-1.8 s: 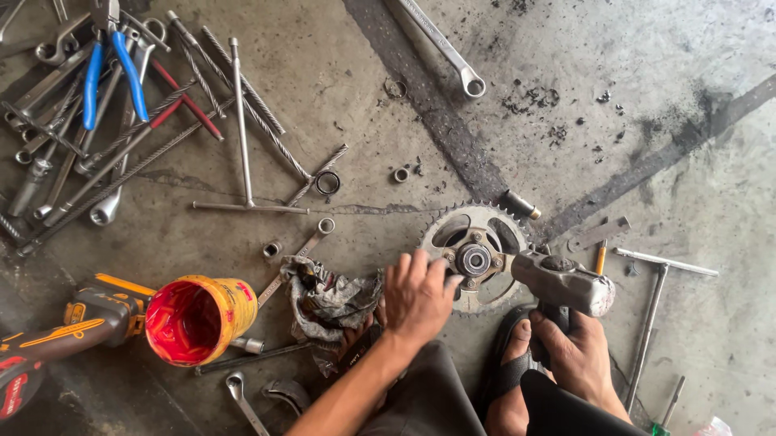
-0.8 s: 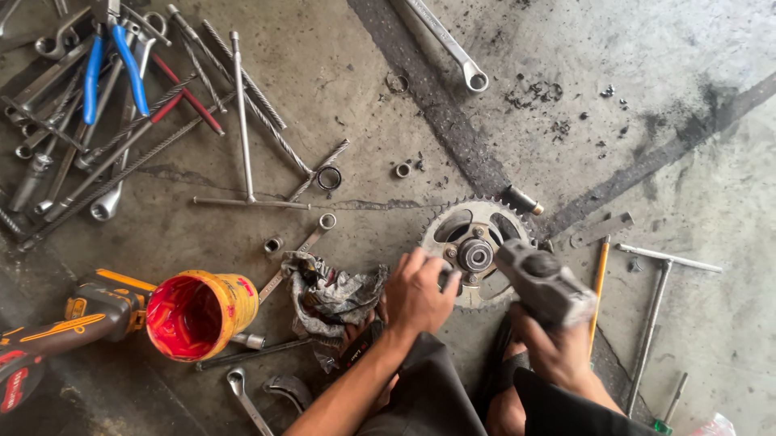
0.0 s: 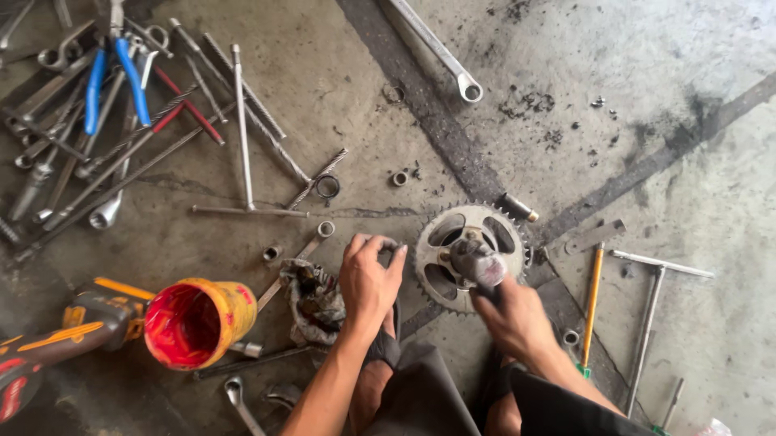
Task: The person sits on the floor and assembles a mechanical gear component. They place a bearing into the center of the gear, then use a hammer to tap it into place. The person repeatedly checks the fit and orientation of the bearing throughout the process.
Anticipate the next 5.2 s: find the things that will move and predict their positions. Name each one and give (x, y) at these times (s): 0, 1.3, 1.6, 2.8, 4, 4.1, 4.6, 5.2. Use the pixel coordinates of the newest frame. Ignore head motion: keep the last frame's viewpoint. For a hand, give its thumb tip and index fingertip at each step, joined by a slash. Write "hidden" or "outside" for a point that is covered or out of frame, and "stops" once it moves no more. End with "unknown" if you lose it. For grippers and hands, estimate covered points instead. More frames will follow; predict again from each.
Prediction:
steel hammer with black handle: (478, 262) (544, 264) (503, 250) (617, 296) (597, 293) stops
left hand: (403, 248)/(392, 248) (422, 261)/(416, 259) (422, 260)/(415, 257) (426, 207)/(417, 198) (476, 267)/(469, 268) stops
right hand: (477, 292)/(486, 278) (527, 301)/(527, 296) (499, 290)/(509, 279) (586, 320)/(582, 326) (513, 288)/(502, 295) stops

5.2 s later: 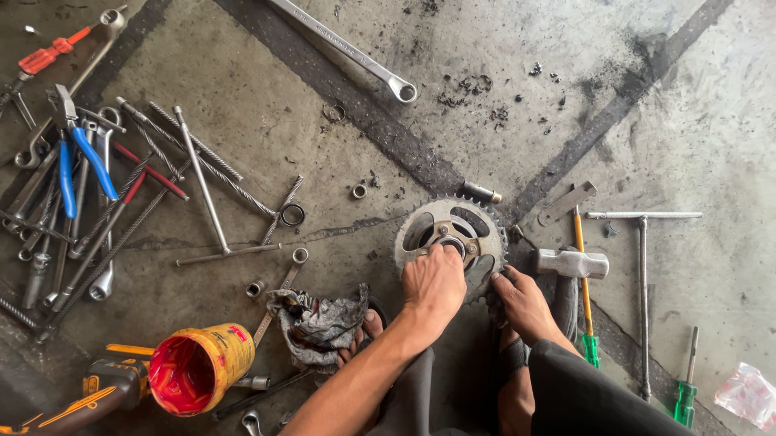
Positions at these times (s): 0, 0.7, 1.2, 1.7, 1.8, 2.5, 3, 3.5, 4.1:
toothed metal sprocket with hub: (451, 249) (450, 249) (445, 253) (399, 280) (398, 280) (410, 276) (422, 290) (465, 314) (476, 314)
left hand: (450, 259)/(447, 261) (450, 259)/(447, 260) (441, 269)/(439, 270) (387, 303)/(389, 309) (388, 303)/(390, 308) (401, 287)/(407, 290) (409, 290)/(420, 297) (419, 300)/(433, 307) (436, 306)/(455, 311)
right hand: (494, 273)/(486, 280) (494, 273)/(486, 279) (485, 295)/(490, 280) (436, 346)/(428, 324) (437, 346)/(428, 322) (442, 334)/(447, 315) (490, 325)/(489, 312) (536, 326)/(526, 292) (546, 320)/(531, 285)

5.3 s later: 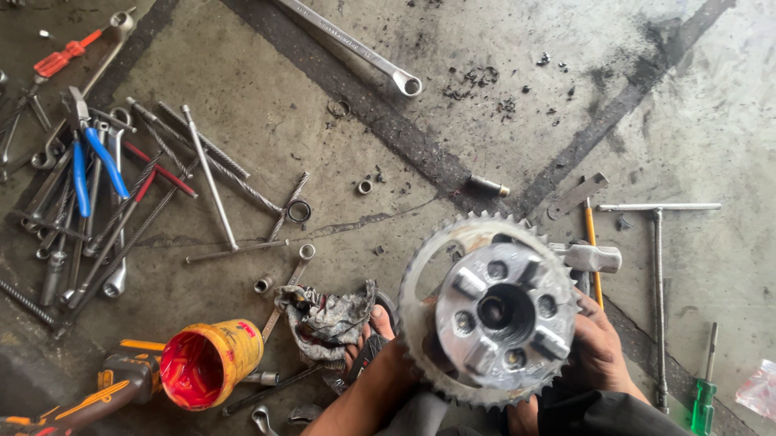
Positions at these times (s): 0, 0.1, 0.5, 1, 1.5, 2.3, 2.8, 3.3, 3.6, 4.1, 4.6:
toothed metal sprocket with hub: (490, 309) (487, 310) (493, 274) (452, 262) (452, 254) (462, 244) (451, 236) (455, 235) (469, 231) (473, 253) (457, 244)
silver T-handle socket wrench: (660, 293) (660, 293) (660, 293) (658, 268) (667, 283) (521, 284) (585, 302) (612, 273) (731, 315) (691, 287) (691, 287)
left hand: (433, 288)/(463, 287) (423, 282)/(453, 280) (413, 248)/(418, 255) (399, 243)/(415, 266) (392, 235)/(408, 265) (397, 221)/(412, 257) (384, 218)/(406, 250) (400, 218)/(419, 243) (507, 267)/(481, 260) (492, 314)/(509, 277) (481, 315)/(473, 262)
right hand: (558, 313)/(542, 282) (557, 314)/(540, 285) (548, 288)/(542, 266) (652, 292)/(675, 300) (635, 339)/(644, 321) (565, 343)/(568, 317) (577, 351)/(579, 322) (612, 325)/(620, 304) (737, 319)/(737, 297) (683, 299)/(700, 287) (515, 258)/(515, 242)

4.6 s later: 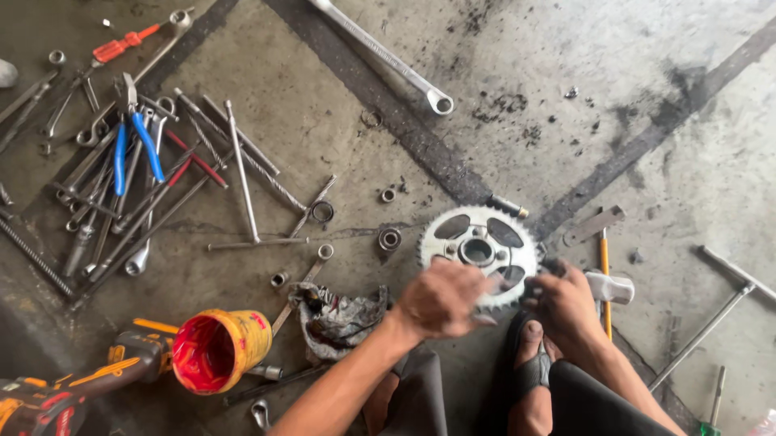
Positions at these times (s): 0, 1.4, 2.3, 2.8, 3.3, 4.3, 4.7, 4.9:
toothed metal sprocket with hub: (478, 257) (462, 241) (462, 238) (464, 241) (463, 242) (463, 239) stops
round steel bearing: (389, 239) (333, 260) (541, 264) (541, 257) (540, 256) (522, 249) (476, 234) (477, 233)
left hand: (499, 325)/(496, 273) (350, 255)/(348, 249) (458, 244)/(453, 250) (462, 255)/(456, 253) (460, 254)/(456, 253) (460, 256)/(455, 255) (457, 268)/(454, 257) (461, 269)/(457, 249)
right hand: (533, 278)/(533, 262) (388, 249)/(390, 229) (533, 283)/(551, 253) (534, 278)/(550, 244) (532, 277)/(546, 244) (512, 270)/(527, 237) (476, 253)/(487, 216) (479, 250)/(484, 216)

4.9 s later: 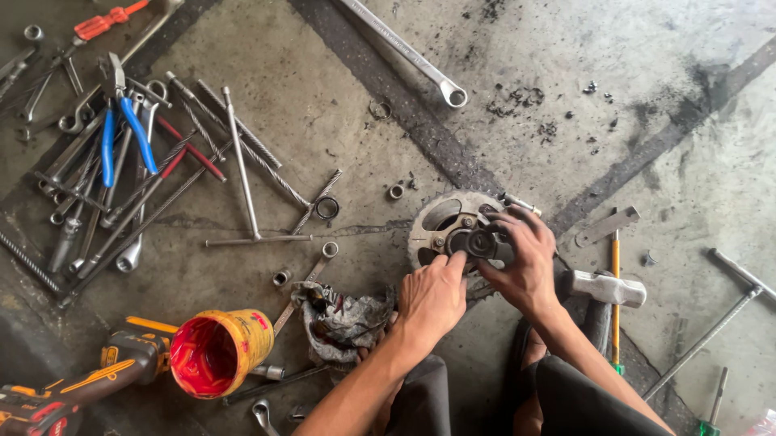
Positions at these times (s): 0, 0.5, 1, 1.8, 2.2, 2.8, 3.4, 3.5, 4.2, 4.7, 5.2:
steel hammer with black handle: (607, 288) (607, 288) (607, 288) (607, 288) (607, 288) (603, 298) (490, 235) (509, 223) (477, 238) (517, 270) (610, 291)
round steel bearing: (481, 243) (483, 241) (470, 243) (462, 240) (462, 247) stops
left hand: (463, 279)/(459, 258) (465, 280)/(453, 265) (460, 289)/(459, 258) (451, 249)/(445, 224) (462, 239)/(449, 226) (427, 230)/(396, 207) (425, 226)/(414, 214) (423, 223)/(414, 210) (424, 228)/(416, 219) (412, 251)/(385, 222) (360, 330)/(360, 307)
right hand: (481, 260)/(489, 225) (482, 259)/(490, 222) (471, 259)/(469, 224) (467, 260)/(459, 228) (518, 276)/(527, 233) (583, 324)/(619, 289) (483, 245)/(485, 227) (502, 244)/(504, 240) (471, 247)/(477, 225) (496, 292)/(491, 260) (570, 310)/(574, 300)

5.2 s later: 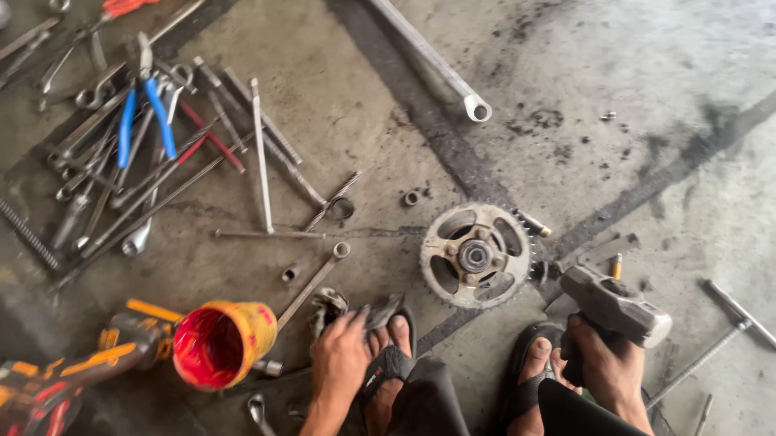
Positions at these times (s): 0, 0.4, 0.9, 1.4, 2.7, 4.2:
steel hammer with black handle: (615, 306) (636, 333) (672, 350) (710, 373) (564, 304) (647, 333)
short steel socket: (591, 352) (591, 352) (591, 352) (591, 352) (480, 259) (379, 233)
left hand: (364, 325)/(366, 302) (415, 231)/(411, 198) (558, 259)/(564, 247) (575, 302)/(575, 301) (481, 271)/(476, 245) (484, 311)/(469, 230)
right hand: (574, 322)/(578, 312) (593, 343)/(607, 324) (620, 356)/(629, 343) (658, 377)/(672, 361) (536, 320)/(540, 299) (617, 347)/(649, 357)

